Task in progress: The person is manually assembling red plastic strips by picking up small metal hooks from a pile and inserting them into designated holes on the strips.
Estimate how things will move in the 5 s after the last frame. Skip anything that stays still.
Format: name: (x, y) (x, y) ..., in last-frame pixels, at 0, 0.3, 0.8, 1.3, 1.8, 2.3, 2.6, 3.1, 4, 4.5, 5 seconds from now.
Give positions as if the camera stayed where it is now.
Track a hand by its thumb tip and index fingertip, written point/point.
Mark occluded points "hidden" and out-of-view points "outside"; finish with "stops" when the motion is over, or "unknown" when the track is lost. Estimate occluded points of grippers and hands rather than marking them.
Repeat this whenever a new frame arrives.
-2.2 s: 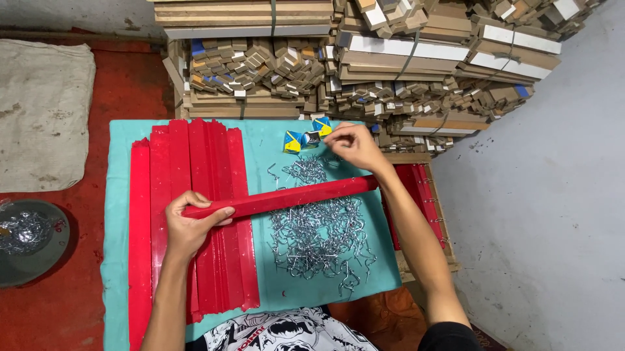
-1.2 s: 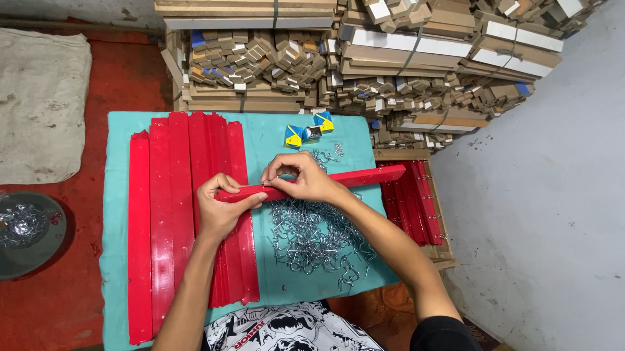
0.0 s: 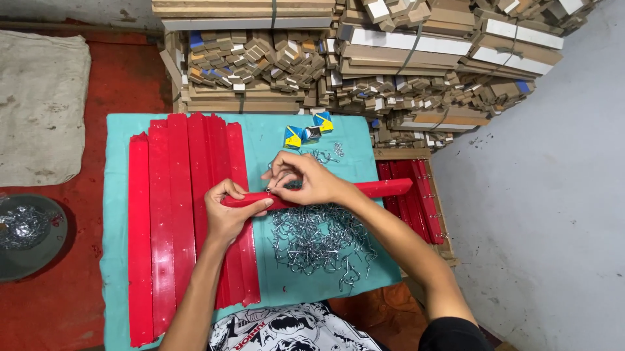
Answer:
red plastic strip: (318, 194) (319, 200) (317, 202) (313, 193) (310, 190) (314, 202) (314, 203) (314, 199) (319, 208) (314, 206) (319, 209)
left hand: (267, 201)/(238, 202) (270, 205)/(242, 204) (268, 206)/(241, 203) (266, 202)/(237, 202) (266, 197)/(237, 197) (268, 203)/(239, 197) (266, 202)/(239, 197) (272, 202)/(245, 199) (280, 208)/(254, 201) (269, 204)/(242, 198) (278, 206)/(252, 202)
right hand: (274, 192)/(274, 178) (281, 187)/(264, 188) (273, 196)/(265, 198) (271, 193)/(267, 196) (269, 189)/(271, 195) (282, 190)/(271, 195) (284, 191)/(273, 194) (278, 194)/(282, 198) (284, 196)/(286, 199) (277, 192)/(271, 192) (275, 193)/(279, 200)

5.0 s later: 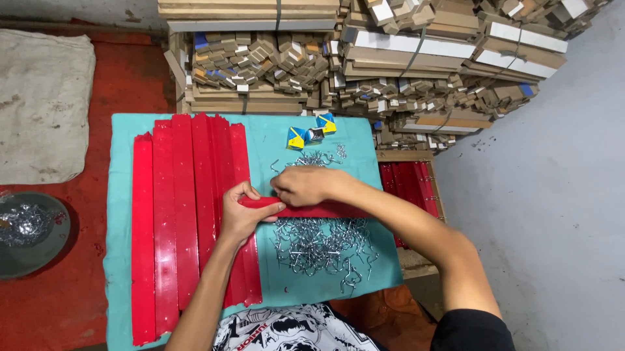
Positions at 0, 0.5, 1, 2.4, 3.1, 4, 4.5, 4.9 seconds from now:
red plastic strip: (322, 210) (323, 208) (320, 205) (321, 209) (325, 217) (315, 222) stops
metal hook: (273, 166) (273, 166) (273, 166) (273, 166) (273, 166) (279, 180) (281, 189) (283, 193)
left hand: (282, 207)/(256, 202) (280, 206)/(252, 199) (276, 203)/(248, 198) (275, 206)/(247, 199) (279, 214)/(252, 205) (267, 223)/(242, 215) stops
right hand: (279, 194)/(283, 201) (285, 190)/(280, 191) (278, 194)/(275, 191) (285, 192)/(279, 192) (282, 185)/(291, 197) (304, 157)/(300, 158) (284, 191)/(289, 195) (282, 198)/(293, 198)

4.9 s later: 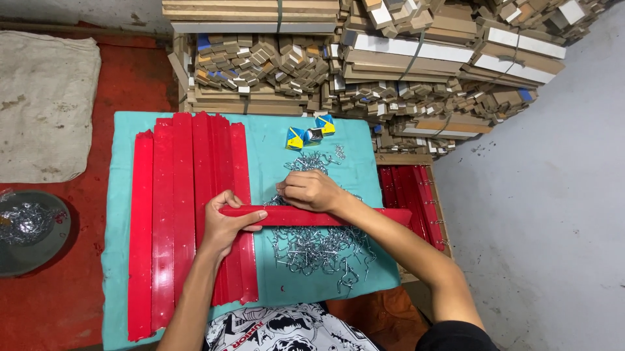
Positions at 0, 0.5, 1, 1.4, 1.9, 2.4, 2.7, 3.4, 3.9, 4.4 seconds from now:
metal hook: (279, 190) (267, 189) (254, 189) (276, 186) (273, 186) (270, 186) (269, 186) (264, 194) (266, 188) (268, 182)
right hand: (279, 196)/(290, 196) (273, 217)/(279, 218) (257, 196)/(254, 194) (280, 186)/(268, 176) (272, 186)/(260, 177) (259, 214)/(259, 212) (268, 180)/(282, 181) (259, 184)/(267, 193) (253, 218)/(261, 214) (269, 179)/(268, 185)

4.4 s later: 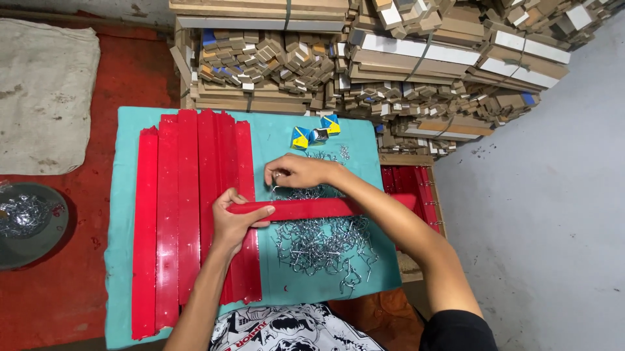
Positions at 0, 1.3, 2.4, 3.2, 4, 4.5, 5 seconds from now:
red plastic strip: (320, 208) (318, 213) (320, 207) (307, 193) (309, 198) (309, 193) (309, 187)
metal hook: (274, 183) (265, 190) (262, 188) hidden (269, 161) hidden hidden
left hand: (272, 209)/(242, 206) (275, 205)/(247, 198) (271, 204)/(244, 200) (260, 193)/(230, 193) (258, 196)/(226, 191) (262, 197)/(230, 193) (264, 195)/(232, 193)
right hand: (276, 180)/(275, 186) (251, 185)/(259, 185) (259, 180)/(255, 176) (274, 189)/(274, 187) (275, 156)/(268, 157) (259, 188)/(259, 189) (256, 188)/(271, 188)

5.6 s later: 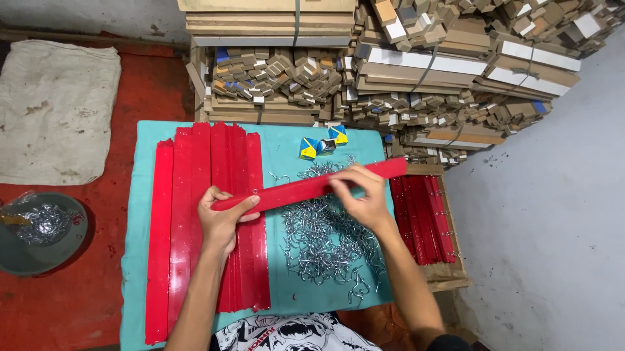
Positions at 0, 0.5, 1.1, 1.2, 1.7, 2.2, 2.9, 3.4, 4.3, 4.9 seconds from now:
red plastic strip: (311, 187) (312, 192) (320, 228) (319, 234) (303, 244) (292, 235) (274, 226) (279, 231) (276, 227) (275, 223)
small metal screw eye: (255, 191) (253, 202) (264, 253) (267, 265) (277, 311) (274, 299) (260, 286) (264, 287) (259, 284) (263, 281)
metal hook: hidden hidden hidden hidden hidden hidden hidden (341, 169) (352, 182) (347, 166)
left hand: (256, 198)/(226, 199) (250, 205)/(226, 214) (275, 299)/(276, 261) (288, 296)/(293, 252) (316, 236)/(309, 216) (298, 219)/(288, 205) (281, 206)/(273, 192) (288, 210)/(282, 197) (283, 209)/(276, 194) (281, 201)/(276, 188)
right hand: (329, 181)/(328, 181) (363, 179)/(357, 175) (376, 163)/(366, 171) (367, 161)/(356, 168) (325, 155)/(321, 161) (350, 164)/(347, 163) (339, 170)/(333, 163) (339, 173)/(341, 165) (351, 184)/(353, 179) (342, 179)/(349, 159)

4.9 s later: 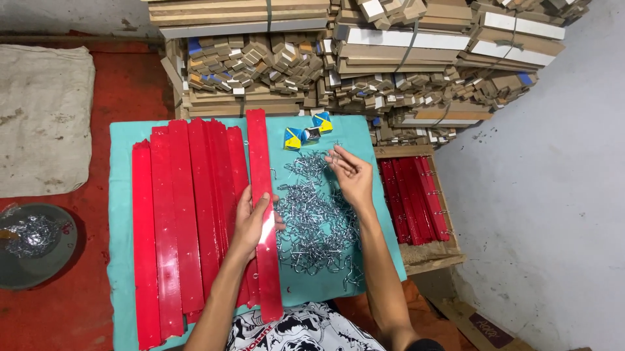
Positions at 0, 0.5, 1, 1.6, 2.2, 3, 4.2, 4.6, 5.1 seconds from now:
red plastic strip: (264, 216) (278, 219) (281, 219) stops
small metal screw eye: (256, 276) (269, 282) (269, 284) (270, 282) (270, 283) (270, 285) stops
metal hook: (333, 153) (302, 123) (292, 112) (291, 113) (295, 112) (286, 117) (281, 99) hidden hidden
left hand: (267, 194)/(262, 181) (281, 202)/(263, 177) (284, 204)/(268, 176) (284, 204)/(269, 176) (286, 204)/(271, 175) (289, 210)/(267, 177) (299, 210)/(265, 168) (304, 217)/(272, 173) (300, 213)/(269, 170)
right hand: (329, 166)/(334, 146) (301, 114)/(302, 112) (298, 103)/(296, 101) (297, 104)/(295, 103) (305, 103)/(302, 102) (290, 111)/(289, 107) (279, 106)/(284, 112) (282, 115)/(288, 116) (283, 120)/(285, 118)

